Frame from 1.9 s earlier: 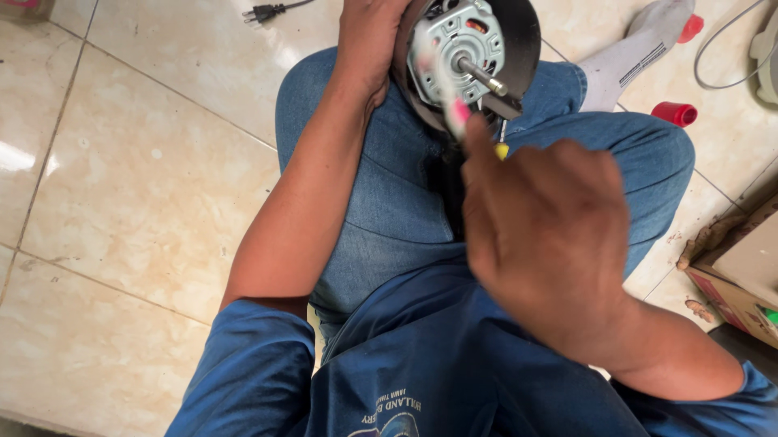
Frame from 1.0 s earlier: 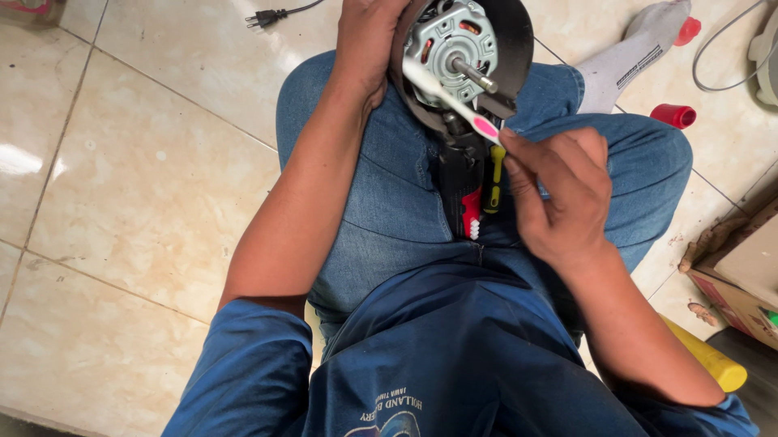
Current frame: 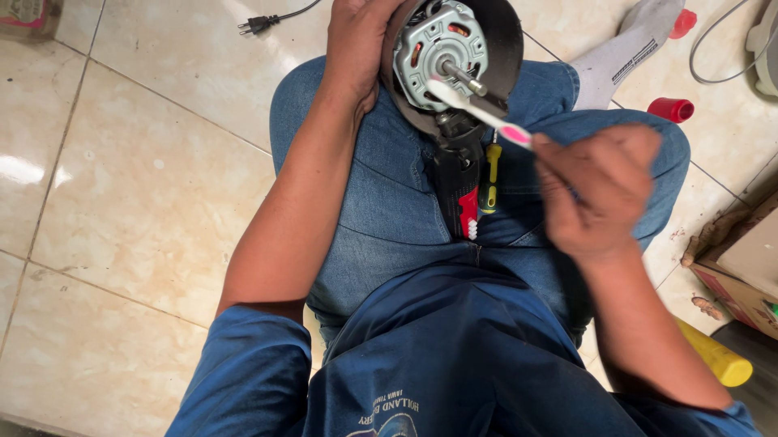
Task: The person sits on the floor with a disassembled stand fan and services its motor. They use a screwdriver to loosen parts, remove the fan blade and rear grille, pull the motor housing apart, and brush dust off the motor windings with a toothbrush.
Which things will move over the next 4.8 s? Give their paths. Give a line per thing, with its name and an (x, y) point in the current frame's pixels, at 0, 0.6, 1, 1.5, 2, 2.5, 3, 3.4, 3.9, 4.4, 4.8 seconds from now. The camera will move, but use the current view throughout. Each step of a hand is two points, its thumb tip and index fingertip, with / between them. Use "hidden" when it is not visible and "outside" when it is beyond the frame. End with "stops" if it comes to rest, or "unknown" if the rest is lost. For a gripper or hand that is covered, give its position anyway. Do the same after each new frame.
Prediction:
pink and white toothbrush: (511, 131) (520, 93) (524, 122) (505, 166) (516, 142) (555, 133) (519, 167) (569, 184) (580, 159) (551, 172) (532, 147)
left hand: outside outside outside/(413, 0) outside/(402, 3) outside outside (384, 0)/(393, 2) (386, 2)/(396, 2) (390, 2)/(401, 6) (391, 2)/(402, 5) (386, 6)/(397, 13)
right hand: (544, 156)/(545, 139) (539, 131)/(543, 116) (532, 163)/(542, 140) (512, 207)/(519, 184) (541, 165)/(537, 153) (604, 160)/(597, 141) (558, 190)/(552, 166) (599, 213)/(594, 187) (623, 196)/(610, 168) (589, 199)/(580, 174) (574, 165)/(565, 142)

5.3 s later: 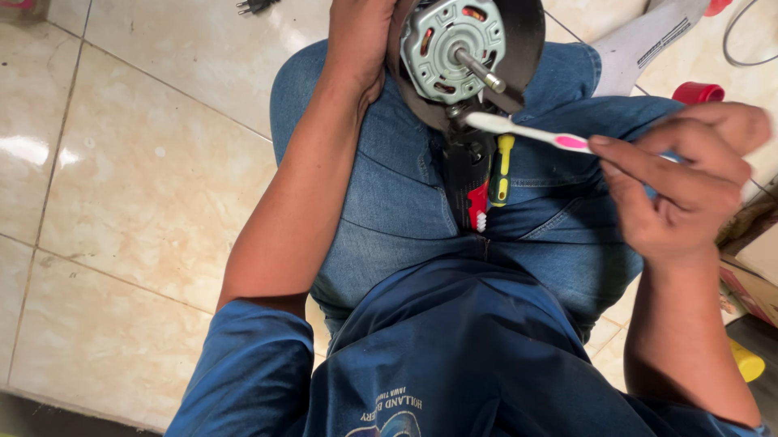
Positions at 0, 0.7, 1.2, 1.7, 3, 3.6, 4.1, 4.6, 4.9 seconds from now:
fan motor in black housing: (466, 53) (475, 50) (478, 51) (469, 49) (502, 87) (481, 105) (491, 113) (594, 172) (581, 191)
pink and white toothbrush: (568, 142) (583, 115) (617, 93) (564, 36) (617, 155) (654, 50) (669, 33) (691, 7) outside
left hand: outside outside outside outside (522, 209)/(536, 190) (498, 230)/(493, 189) (515, 247)/(504, 201) (611, 359)/(607, 303) (565, 364)/(590, 331)
right hand: (602, 167)/(600, 139) (603, 135)/(607, 115) (644, 130)/(646, 95) (601, 95)/(601, 54) (644, 183)/(654, 147) (682, 60)/(674, 62) unknown

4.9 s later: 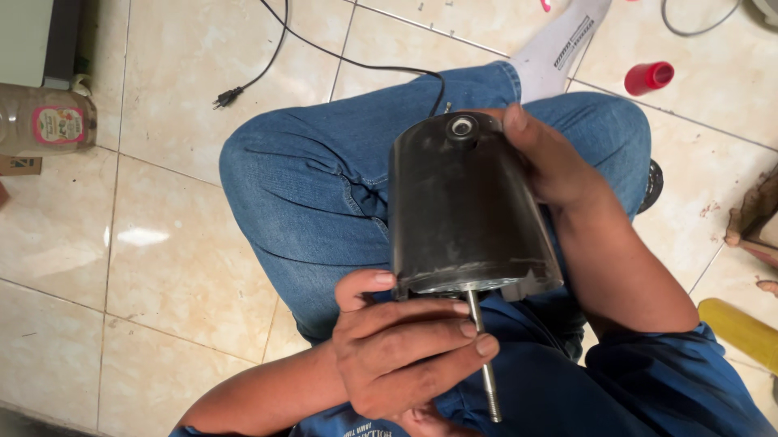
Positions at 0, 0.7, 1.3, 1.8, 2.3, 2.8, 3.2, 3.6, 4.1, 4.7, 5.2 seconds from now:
fan motor in black housing: (469, 209) (361, 292) (412, 319) (469, 321) (482, 309) (488, 302) (494, 310) (486, 320) (481, 328) (484, 330) (487, 331)
yellow and green screwdriver: (433, 187) (433, 187) (433, 157) (682, 131) (656, 141) (676, 141) outside (684, 164) (637, 163) (682, 178) (643, 161)
left hand: (461, 385)/(486, 347) (342, 222)/(342, 213) (369, 284)/(381, 233) (465, 275)/(468, 239) (498, 268)/(499, 210) (505, 255)/(509, 218) (508, 251)/(513, 222) (517, 261)/(509, 181) (487, 187)/(495, 158) (501, 207)/(522, 175) (497, 215)/(522, 185)
right hand: (514, 114)/(436, 138) (386, 186)/(375, 196) (423, 163)/(429, 146) (679, 159)/(676, 119) (701, 105)/(621, 120) (701, 94)/(608, 117) outside/(732, 145) (613, 162)/(653, 142) (627, 177)/(637, 131) unknown

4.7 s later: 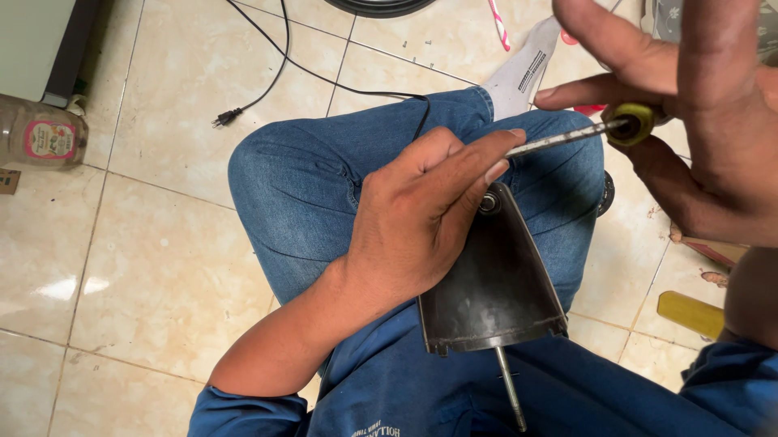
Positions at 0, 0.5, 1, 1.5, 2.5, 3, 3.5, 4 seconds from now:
fan motor in black housing: (491, 274) (492, 279) (493, 274) (497, 258) (523, 217) (582, 247) (576, 247) (575, 238)
yellow and green screwdriver: (626, 124) (597, 130) (571, 138) (740, 126) hidden hidden hidden (711, 395)
left hand: (496, 172)/(513, 139) (492, 183)/(512, 152) (494, 173)/(506, 142) (496, 209)/(492, 184) (488, 290)/(481, 257) (547, 320)/(560, 295) (544, 325)/(555, 299) (542, 316)/(552, 292)
right hand: (619, 115)/outside (602, 141)/(488, 106) (578, 181)/(549, 142) (732, 161)/(714, 130) (530, 181)/(500, 171) unknown

